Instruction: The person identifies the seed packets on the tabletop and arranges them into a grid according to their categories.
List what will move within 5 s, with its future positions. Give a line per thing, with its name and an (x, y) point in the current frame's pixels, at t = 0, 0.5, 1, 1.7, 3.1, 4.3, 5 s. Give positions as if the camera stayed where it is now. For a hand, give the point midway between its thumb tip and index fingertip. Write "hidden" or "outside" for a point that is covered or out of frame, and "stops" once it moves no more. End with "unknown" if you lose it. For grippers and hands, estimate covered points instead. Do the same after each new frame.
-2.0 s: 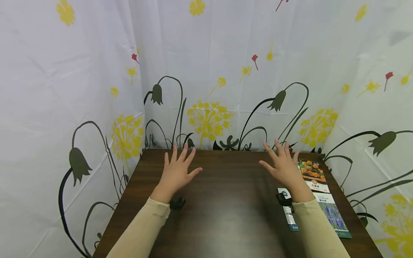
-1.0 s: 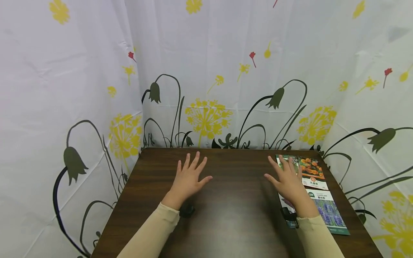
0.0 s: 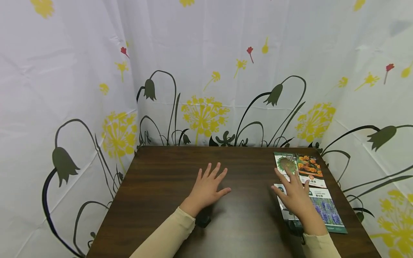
white seed packet with purple vegetable picture: (288, 206) (288, 206) (288, 206) (288, 206) (281, 206) (269, 206) (264, 206)
right hand: (264, 177) (269, 187) (273, 195) (273, 203) (274, 213) (266, 211) (259, 209)

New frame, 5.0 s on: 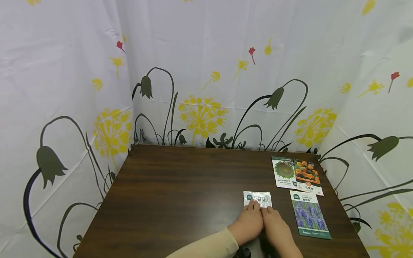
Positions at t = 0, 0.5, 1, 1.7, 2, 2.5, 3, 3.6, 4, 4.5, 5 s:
white seed packet with purple vegetable picture: (259, 213) (251, 208) (242, 204) (234, 199) (230, 196) (223, 191) (217, 185) (209, 176) (207, 172) (204, 168) (203, 166)
left hand: (251, 212) (242, 209) (235, 210) (227, 203) (224, 201) (217, 198) (212, 193) (205, 182) (202, 176) (198, 172) (197, 169)
right hand: (254, 215) (244, 209) (235, 207) (228, 204) (225, 202) (216, 198) (209, 192) (204, 182) (201, 177) (198, 172) (197, 170)

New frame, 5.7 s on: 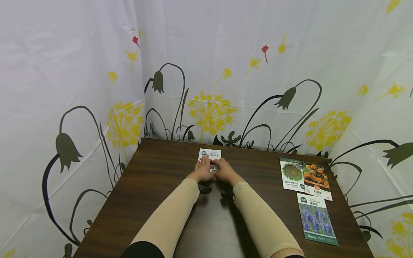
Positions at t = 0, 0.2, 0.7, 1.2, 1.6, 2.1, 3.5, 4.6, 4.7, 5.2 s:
sunflower seed packet: (292, 174) (292, 174) (292, 174) (292, 174) (292, 174) (292, 174) (288, 174) (276, 173) (274, 173) (269, 172)
right hand: (204, 167) (205, 170) (213, 168) (226, 169) (248, 168) (267, 168) (272, 176) (260, 173) (259, 173) (254, 173)

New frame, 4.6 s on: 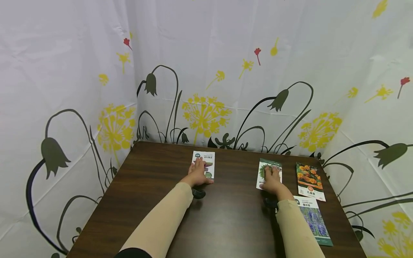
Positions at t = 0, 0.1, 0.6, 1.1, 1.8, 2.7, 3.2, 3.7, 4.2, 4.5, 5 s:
sunflower seed packet: (270, 174) (269, 174) (263, 174) (255, 176) (242, 187) (232, 203) (223, 209) (217, 212) (209, 216) (201, 217) (196, 217)
right hand: (255, 175) (254, 175) (249, 174) (240, 177) (228, 189) (217, 204) (208, 210) (201, 214) (193, 216) (197, 217) (190, 223)

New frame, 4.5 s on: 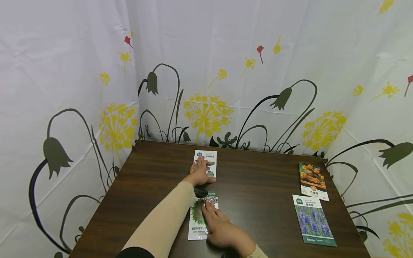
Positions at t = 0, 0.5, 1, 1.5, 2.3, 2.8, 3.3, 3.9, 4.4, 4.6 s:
lavender seed packet: (313, 219) (313, 219) (313, 219) (313, 219) (313, 219) (308, 218) (299, 214) (282, 200) (273, 193) (270, 191)
right hand: (199, 217) (192, 222) (191, 221) (196, 216) (292, 190) (292, 199) (282, 198) (269, 195) (259, 192) (255, 194)

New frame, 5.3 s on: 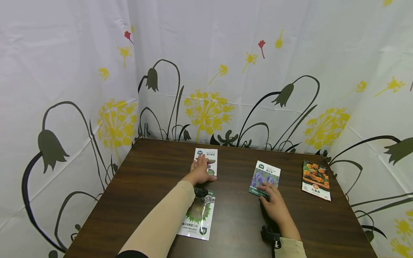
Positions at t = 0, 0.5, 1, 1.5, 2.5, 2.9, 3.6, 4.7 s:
lavender seed packet: (265, 180) (263, 179) (260, 179) (256, 178) (248, 170) (247, 168) (242, 166) (241, 165)
right hand: (250, 191) (248, 191) (246, 191) (243, 193) (236, 182) (234, 180) (232, 178) (232, 178)

